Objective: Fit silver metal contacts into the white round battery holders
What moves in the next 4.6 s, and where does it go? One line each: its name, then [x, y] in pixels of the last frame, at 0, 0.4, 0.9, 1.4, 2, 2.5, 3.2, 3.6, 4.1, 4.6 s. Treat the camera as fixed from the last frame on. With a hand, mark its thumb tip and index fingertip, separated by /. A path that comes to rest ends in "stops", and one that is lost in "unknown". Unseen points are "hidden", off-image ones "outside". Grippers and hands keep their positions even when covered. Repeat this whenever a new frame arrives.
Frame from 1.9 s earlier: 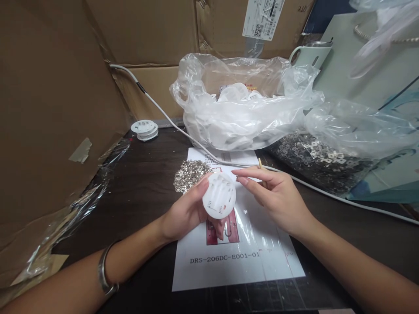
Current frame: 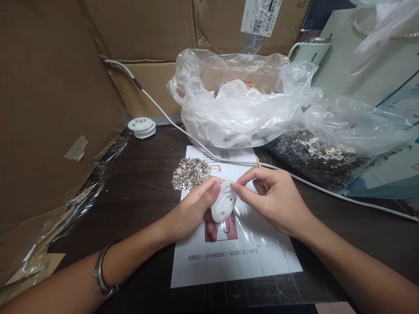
white round battery holder: [223, 201] [221, 199] [220, 198] [220, 201] [218, 205] [221, 202] [217, 199] [211, 192] [212, 198] [212, 196]
thin wooden stick: [260, 167] [258, 164] [258, 164] [256, 164] [258, 179] [256, 178] [248, 173] [244, 171] [266, 174] [261, 176]
left hand: [219, 180]/[232, 194] [215, 173]/[224, 205] [212, 170]/[221, 215] [215, 173]/[220, 220] [210, 171]/[226, 220] [217, 182]/[233, 191] [223, 185]/[230, 188] [225, 186]/[223, 180] [226, 191]/[225, 189] [225, 189]/[224, 188]
right hand: [235, 186]/[237, 192] [233, 183]/[234, 189] [232, 183]/[235, 189] [231, 187]/[236, 191] [230, 193]/[232, 193] [231, 192]/[232, 190] [234, 182]/[234, 178] [249, 170]/[243, 157] [238, 171]/[231, 181] [234, 176]/[227, 184]

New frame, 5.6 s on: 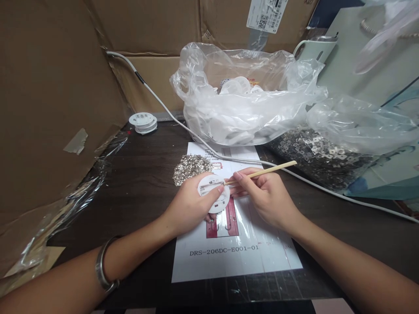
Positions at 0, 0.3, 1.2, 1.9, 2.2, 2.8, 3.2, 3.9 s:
right hand: [234, 175]/[230, 186] [231, 176]/[227, 186] [230, 176]/[226, 187] [233, 174]/[225, 185] [232, 176]/[226, 188] [232, 180]/[227, 194] stops

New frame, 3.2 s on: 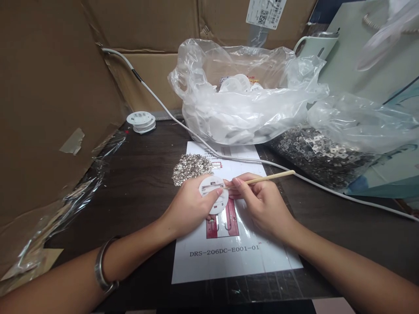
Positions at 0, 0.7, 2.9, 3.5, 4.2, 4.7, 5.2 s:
white round battery holder: [213, 194] [214, 195] [212, 180] [214, 177] stops
thin wooden stick: [259, 179] [260, 180] hidden [257, 164] [257, 175] [266, 166] [263, 168]
left hand: [224, 189]/[225, 191] [224, 189]/[226, 190] [226, 185]/[220, 172] [229, 186]/[221, 170] stops

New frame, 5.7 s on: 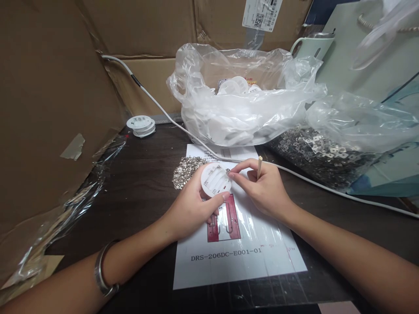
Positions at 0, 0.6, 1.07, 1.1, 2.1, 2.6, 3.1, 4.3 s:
white round battery holder: [216, 180] [217, 181] [216, 180] [215, 180] [212, 185] [208, 189] stops
thin wooden stick: [259, 167] [256, 171] [254, 174] [254, 174] [254, 174] [253, 179] [252, 180] [258, 176]
left hand: [231, 191]/[222, 169] [230, 192]/[224, 168] [230, 191]/[223, 170] [230, 191]/[223, 170] [228, 185]/[221, 173] [221, 181]/[219, 177] [222, 183]/[219, 179] [220, 181]/[220, 181]
right hand: [230, 175]/[233, 178] [233, 175]/[235, 179] [230, 175]/[230, 178] [230, 175]/[231, 179] [224, 185]/[228, 183] [223, 188]/[224, 190] [221, 189]/[222, 190] [229, 177]/[231, 181]

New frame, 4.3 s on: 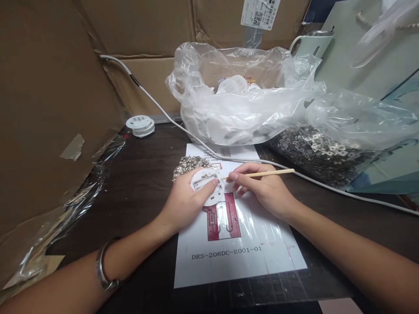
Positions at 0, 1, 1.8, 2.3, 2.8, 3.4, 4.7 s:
right hand: [229, 176]/[230, 181] [223, 180]/[229, 187] [224, 182]/[229, 188] [224, 182]/[228, 189] [224, 180]/[228, 187] [223, 181]/[227, 188] [223, 181]/[226, 190]

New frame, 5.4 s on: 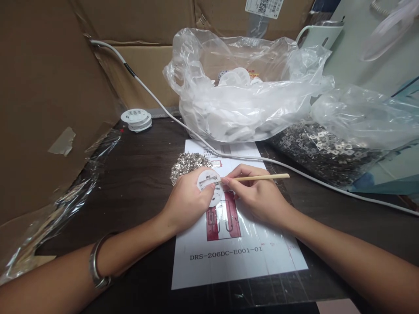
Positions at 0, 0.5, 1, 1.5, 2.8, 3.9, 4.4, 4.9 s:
white round battery holder: [209, 187] [209, 187] [209, 187] [209, 186] [218, 178] [213, 178] [213, 181] [212, 184]
thin wooden stick: [254, 178] [254, 181] [254, 180] [264, 181] [265, 201] [261, 185] [263, 211] [234, 218]
left hand: [214, 184]/[219, 184] [214, 185]/[218, 183] [214, 184]/[219, 183] [217, 181]/[220, 175] [225, 191]/[223, 164] [224, 194]/[217, 164] [225, 195]/[219, 178] [227, 197]/[217, 182]
right hand: [224, 180]/[227, 188] [223, 183]/[227, 192] [222, 182]/[227, 191] [227, 177]/[228, 183] [223, 203]/[225, 159] [257, 171]/[246, 136] [228, 192]/[238, 191] [225, 189]/[229, 190]

